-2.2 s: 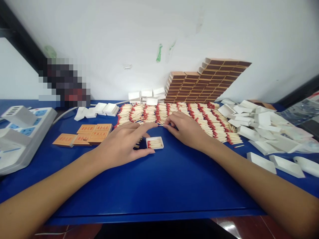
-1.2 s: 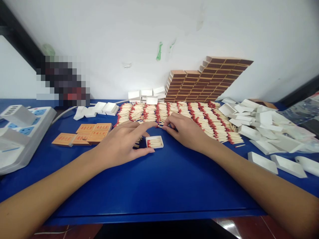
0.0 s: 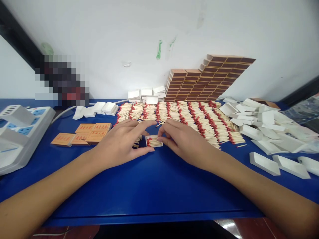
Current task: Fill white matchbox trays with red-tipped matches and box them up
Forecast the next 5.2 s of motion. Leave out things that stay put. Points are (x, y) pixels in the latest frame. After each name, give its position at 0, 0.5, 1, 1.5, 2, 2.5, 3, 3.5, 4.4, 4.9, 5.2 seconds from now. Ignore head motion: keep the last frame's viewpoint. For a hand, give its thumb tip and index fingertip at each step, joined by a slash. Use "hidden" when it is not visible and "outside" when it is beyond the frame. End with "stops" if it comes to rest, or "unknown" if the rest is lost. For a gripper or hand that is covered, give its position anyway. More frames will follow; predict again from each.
red-tipped match: hidden (162, 125) (160, 126) (163, 128) (163, 130) (156, 140) hidden hidden hidden hidden hidden
red-tipped match: hidden hidden hidden hidden hidden hidden hidden (162, 124) (165, 130) (164, 130) (165, 127)
left hand: (152, 148)/(156, 124) (153, 148)/(156, 124) (153, 148)/(155, 124) (153, 148)/(156, 123) (153, 148)/(156, 123) (154, 149)/(156, 123) (154, 149)/(155, 130) (152, 148)/(154, 130) (154, 143)/(149, 136) stops
right hand: (159, 136)/(162, 139) (166, 125)/(167, 127) (164, 126)/(165, 128) (165, 129)/(167, 130) (165, 128)/(167, 131) (160, 133)/(160, 134) (161, 127)/(162, 131) (160, 124)/(162, 126) (169, 128)/(175, 131) (165, 130)/(169, 130) (168, 126)/(171, 129)

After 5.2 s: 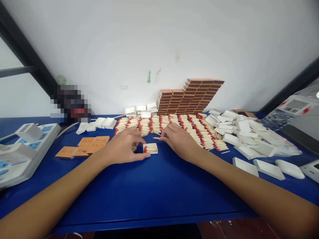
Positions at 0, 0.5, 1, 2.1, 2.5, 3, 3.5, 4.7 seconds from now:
red-tipped match: (158, 138) (153, 147) (153, 148) hidden hidden hidden hidden hidden
red-tipped match: hidden hidden hidden (166, 134) (166, 136) (155, 145) (154, 148) hidden
right hand: (160, 137)/(163, 140) (157, 144)/(160, 148) (157, 143)/(159, 147) (168, 133)/(169, 137) (167, 135)/(169, 137) (159, 143)/(161, 146) (157, 146)/(160, 148) (159, 134)/(160, 136)

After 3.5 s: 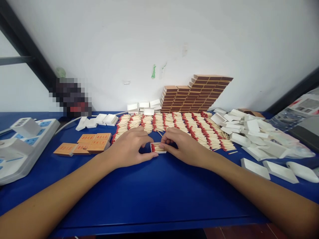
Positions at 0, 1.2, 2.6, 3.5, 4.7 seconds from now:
right hand: (161, 144)/(164, 147) (162, 132)/(164, 134) (165, 133)/(167, 136) (172, 130)/(173, 132) (170, 136)/(171, 137)

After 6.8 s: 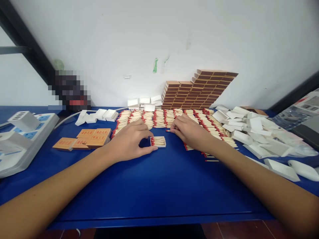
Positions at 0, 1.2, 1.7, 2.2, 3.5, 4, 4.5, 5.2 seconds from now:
red-tipped match: (170, 130) (174, 128) (172, 129) (160, 140) hidden hidden hidden hidden
right hand: (171, 128)/(174, 133) (174, 127)/(175, 130) (173, 127)/(176, 131) (165, 137)/(167, 140) (164, 135)/(157, 130) (163, 135)/(158, 130) (163, 133)/(160, 133) (164, 135)/(163, 135)

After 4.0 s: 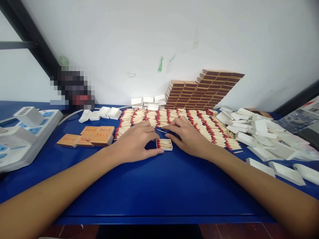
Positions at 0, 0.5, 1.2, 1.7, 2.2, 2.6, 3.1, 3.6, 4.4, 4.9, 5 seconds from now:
red-tipped match: (162, 131) (163, 131) (162, 133) (164, 134) (164, 139) (164, 140) (162, 141) (162, 142) (163, 142) hidden hidden
right hand: (167, 135)/(161, 130) (166, 133)/(163, 133) (168, 135)/(167, 134) (168, 131)/(170, 135) (167, 139)/(169, 141) (167, 141)/(169, 144) (166, 144)/(164, 147) (168, 142)/(170, 146) (166, 142)/(172, 145) (179, 117)/(182, 122) (189, 101)/(189, 104)

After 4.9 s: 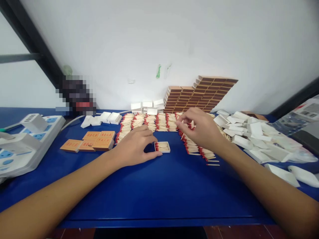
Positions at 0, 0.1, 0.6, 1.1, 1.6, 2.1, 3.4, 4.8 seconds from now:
white matchbox tray: (162, 147) (162, 148) (161, 148) (161, 147) (162, 147) (161, 147) (161, 138) (71, 120)
orange matchbox sleeve: (175, 88) (175, 88) (175, 88) (175, 87) (175, 86) (176, 83) (175, 137) (71, 120)
left hand: (162, 154)/(157, 146) (162, 154)/(157, 146) (161, 154)/(156, 146) (161, 153)/(156, 146) (162, 153)/(157, 146) (161, 152)/(156, 146) (160, 144)/(157, 137) (73, 113)/(67, 115)
right hand: (177, 122)/(180, 126) (186, 107)/(186, 110) (179, 91)/(180, 89) (177, 88)/(173, 85) (175, 84)/(174, 85) (177, 87)/(174, 85) (172, 144)/(172, 136) (176, 139)/(172, 138)

